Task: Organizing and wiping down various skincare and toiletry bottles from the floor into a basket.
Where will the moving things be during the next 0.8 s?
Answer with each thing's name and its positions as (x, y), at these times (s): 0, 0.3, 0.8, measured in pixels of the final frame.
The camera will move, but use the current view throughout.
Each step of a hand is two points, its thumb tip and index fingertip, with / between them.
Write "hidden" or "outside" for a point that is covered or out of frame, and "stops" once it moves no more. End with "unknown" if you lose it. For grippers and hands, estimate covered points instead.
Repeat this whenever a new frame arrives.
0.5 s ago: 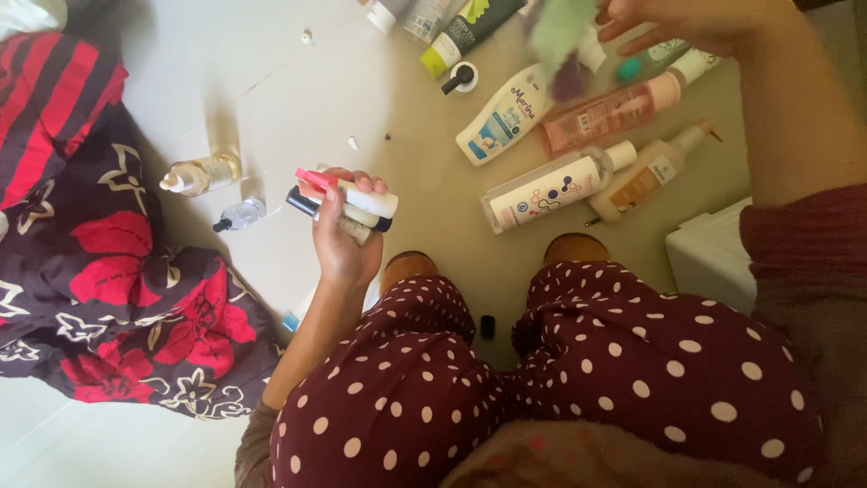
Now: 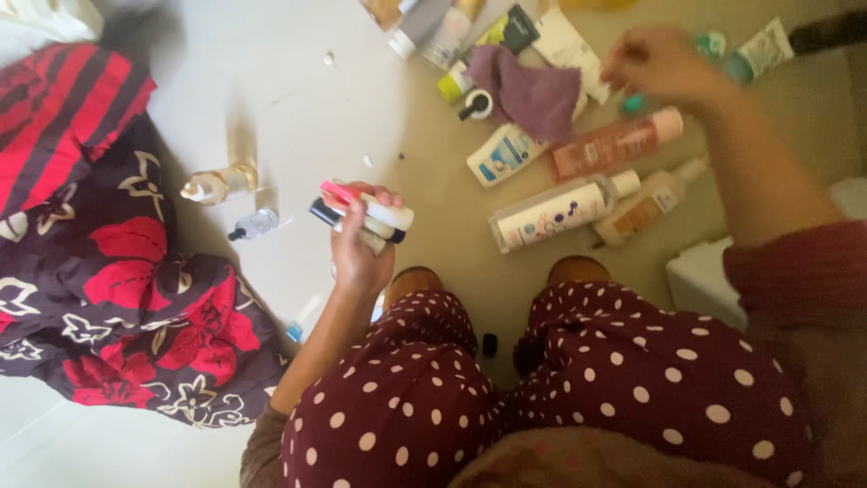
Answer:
bunch of small cosmetic bottles and tubes: (363, 218) (412, 168) (579, 97)
left hand: (357, 202)/(364, 189) (437, 174)/(435, 155) (618, 126)/(606, 77)
right hand: (606, 66)/(606, 66) (600, 90)/(596, 70) (684, 150)/(629, 74)

